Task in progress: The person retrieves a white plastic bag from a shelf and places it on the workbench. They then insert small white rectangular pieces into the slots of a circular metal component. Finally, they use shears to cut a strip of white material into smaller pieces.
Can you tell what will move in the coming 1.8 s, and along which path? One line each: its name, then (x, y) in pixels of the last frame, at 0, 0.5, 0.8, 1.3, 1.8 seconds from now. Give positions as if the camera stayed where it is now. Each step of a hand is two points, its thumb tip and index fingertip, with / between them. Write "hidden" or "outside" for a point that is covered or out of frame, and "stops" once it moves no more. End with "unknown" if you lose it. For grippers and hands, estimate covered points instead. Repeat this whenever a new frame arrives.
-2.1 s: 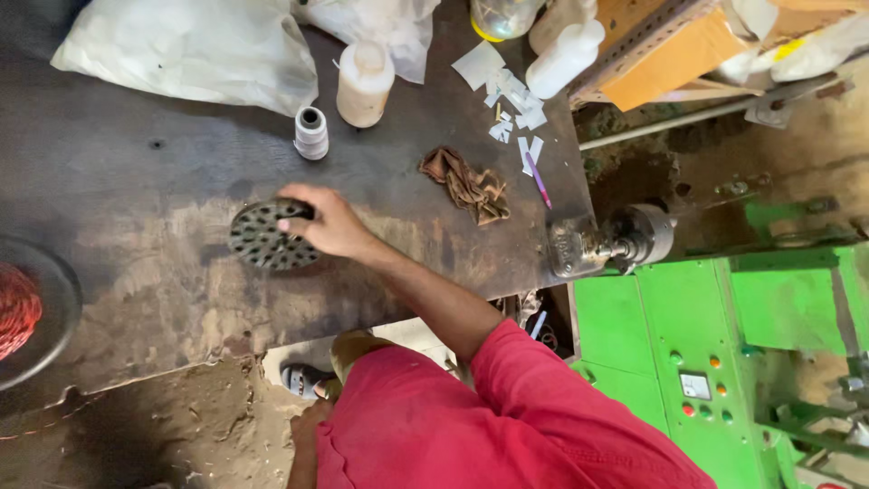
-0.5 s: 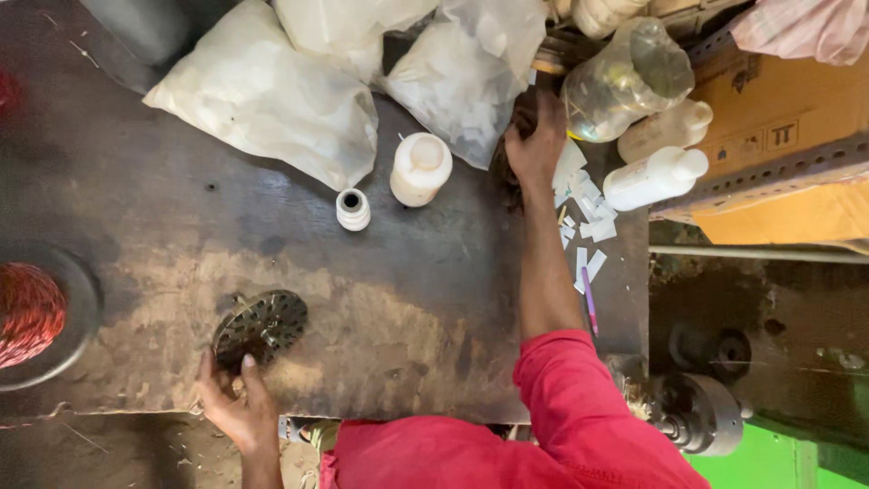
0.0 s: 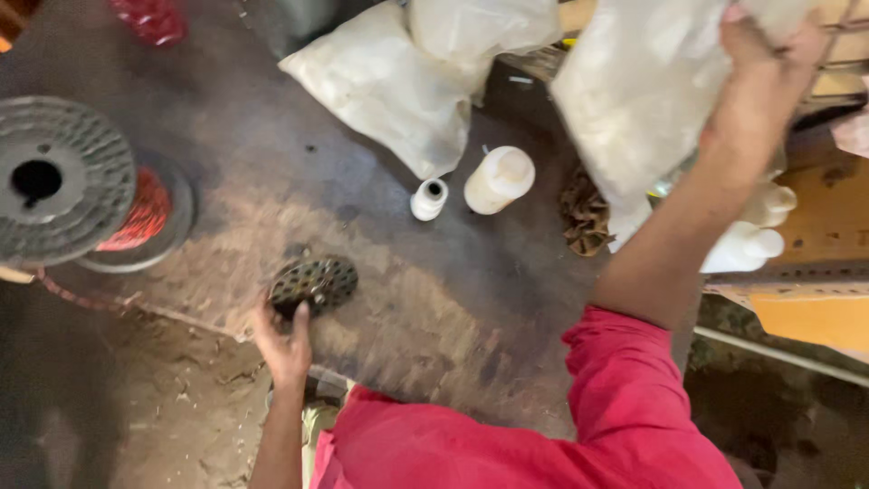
round slotted metal stator: (312, 284) (291, 297) (286, 305) (285, 303) (284, 315)
white plastic bag with yellow label: (649, 88) (245, 66) (249, 191) (250, 160) (245, 139)
left hand: (300, 306)/(269, 289) (279, 319)/(259, 300) (278, 326)/(252, 309) (279, 328)/(246, 301) (273, 335)/(245, 309)
right hand: (723, 30)/(743, 21) outside (325, 236)/(296, 225) (315, 234)/(272, 213) (329, 179)/(315, 158)

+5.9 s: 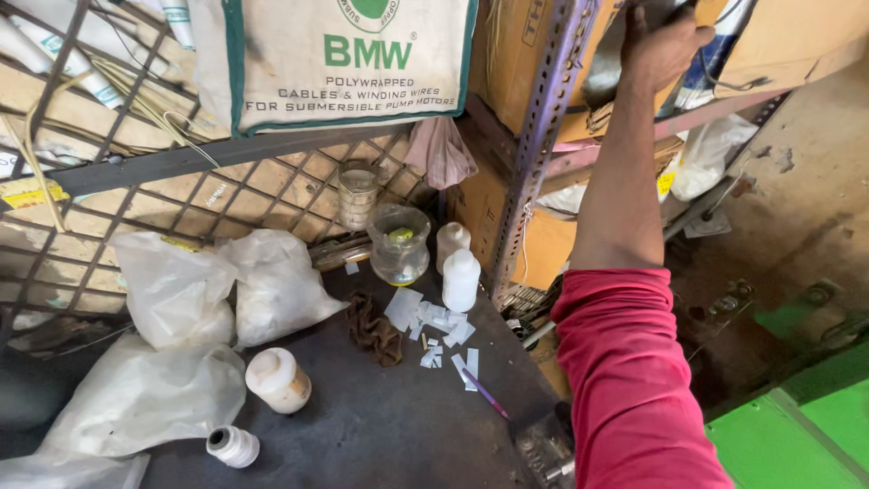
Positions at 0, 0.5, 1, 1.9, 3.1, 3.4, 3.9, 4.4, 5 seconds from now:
white plastic bag with red label: hidden (665, 37) (155, 474) outside outside outside (134, 453) (139, 450) (172, 470)
white thread spool: (234, 446) (234, 446) (234, 446) (192, 432) (283, 326) stops
stained white plastic bottle: (278, 380) (278, 380) (278, 380) (246, 356) (320, 282) (306, 297) stops
right hand: (637, 9)/(686, 2) outside (308, 284)/(332, 213) (196, 442)/(175, 415) (277, 321)/(268, 299) (72, 406)/(93, 403) (253, 431)/(276, 387) (272, 385)/(265, 363) (278, 370)/(268, 372)

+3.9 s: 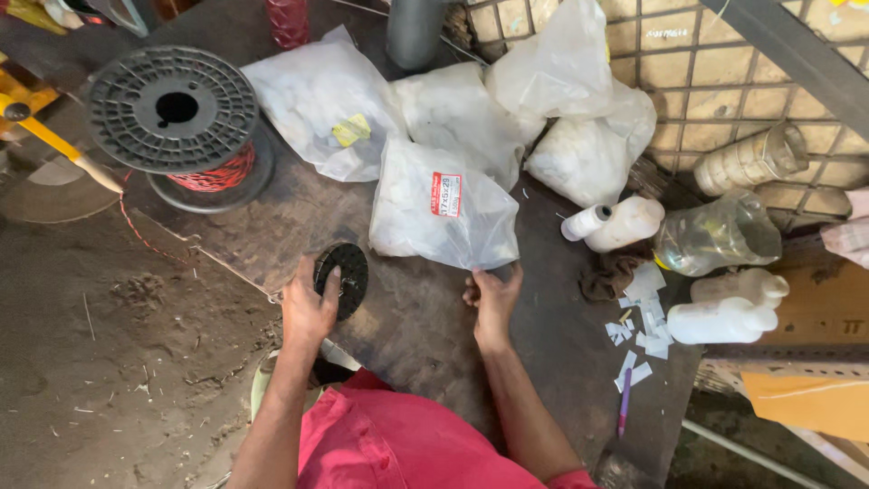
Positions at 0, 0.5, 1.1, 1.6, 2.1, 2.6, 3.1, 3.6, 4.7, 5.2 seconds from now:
white plastic bag with red label: (441, 206) (449, 210) (442, 241) (424, 270) (413, 264) (428, 247) (437, 182) (430, 209) (416, 184) (415, 185)
right hand: (477, 267)/(507, 254) (517, 254)/(524, 233) (524, 246)/(516, 239) (473, 287)/(467, 284) (441, 283)/(438, 277) (478, 281)/(473, 247) (407, 208)/(438, 170) (431, 238)/(429, 218) (410, 226)/(409, 206) (428, 225)/(426, 220)

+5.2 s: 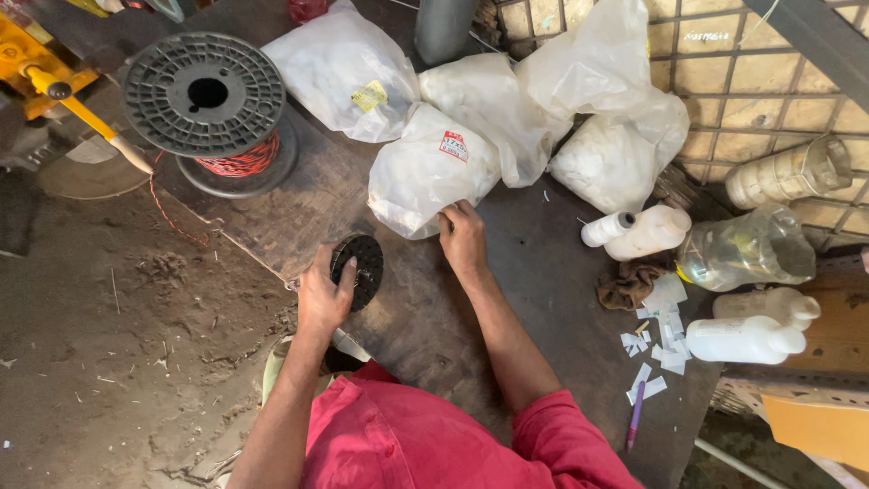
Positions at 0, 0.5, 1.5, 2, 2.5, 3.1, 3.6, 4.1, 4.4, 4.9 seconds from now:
round slotted metal stator: (357, 272) (359, 271) (405, 302) (406, 307) (412, 296) stops
small white paper piece: hidden hidden (528, 260) (519, 262) (421, 282) (423, 282) (416, 283) (408, 283) (411, 281) hidden
left hand: (352, 260)/(343, 245) (354, 263)/(344, 250) (403, 288)/(395, 276) (406, 284)/(399, 276) (398, 283)/(404, 268) (401, 285)/(404, 261) (397, 286)/(400, 261) (395, 284)/(398, 259) (394, 287)/(397, 264) (411, 284)/(391, 256)
right hand: (442, 213)/(440, 208) (445, 211)/(449, 206) (534, 283)/(534, 270) (519, 262)/(520, 248) (421, 295)/(423, 283) (424, 283)/(426, 285) (421, 283)/(425, 288) (410, 287)/(415, 281) (413, 289)/(415, 283) (488, 266)/(492, 257)

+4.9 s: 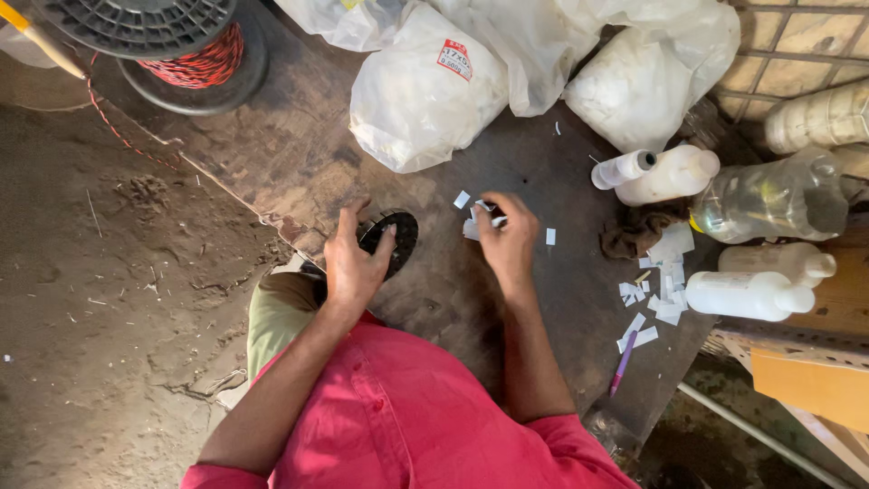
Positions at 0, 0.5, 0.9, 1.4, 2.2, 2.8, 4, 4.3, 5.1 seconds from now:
small white paper piece: hidden (506, 224) (506, 226) (485, 225) (645, 143) (410, 228) (388, 230) (388, 230) hidden
left hand: (390, 229)/(366, 197) (390, 229)/(364, 197) (386, 233)/(363, 199) (384, 231)/(357, 201) (391, 232)/(376, 220) (385, 232)/(395, 222) (373, 230)/(375, 203) (394, 236)/(367, 200) (388, 235)/(362, 205)
right hand: (477, 207)/(482, 198) (508, 225)/(512, 214) (510, 223)/(514, 216) (485, 224)/(487, 215) (640, 168)/(651, 139) (408, 236)/(412, 234) (395, 236)/(405, 212) (445, 211)/(448, 201) (512, 235)/(513, 220)

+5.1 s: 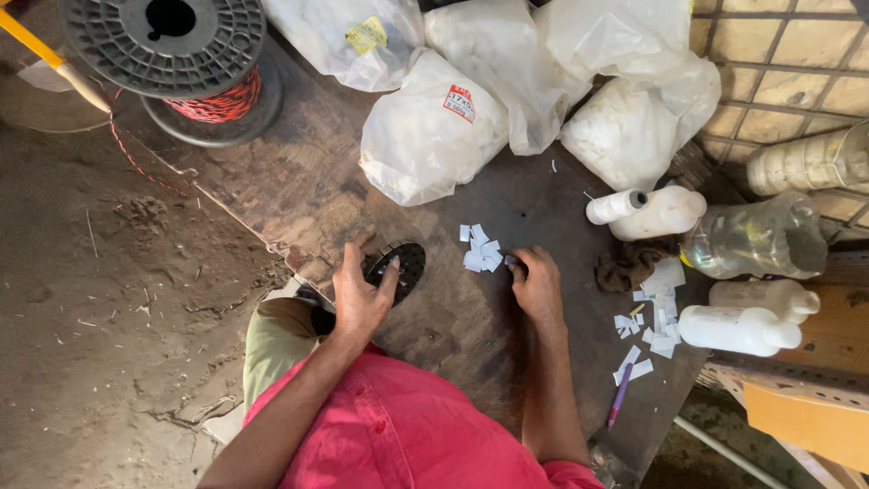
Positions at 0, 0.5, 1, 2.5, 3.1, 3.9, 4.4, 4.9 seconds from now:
small white paper piece: (511, 259) (508, 263) (491, 261) (404, 253) hidden hidden hidden hidden
small white paper piece: hidden hidden hidden hidden (479, 232) (497, 238) (411, 256) (400, 250)
left hand: (395, 262)/(372, 233) (393, 263)/(365, 232) (395, 259)/(386, 234) (388, 252)/(387, 229) (397, 252)/(374, 224) (397, 253)/(384, 230) stops
right hand: (514, 265)/(514, 252) (510, 266)/(515, 250) (492, 270)/(498, 256) (405, 256)/(407, 243) (481, 228)/(490, 221) (500, 236)/(503, 228) (413, 267)/(416, 256) (401, 254)/(406, 255)

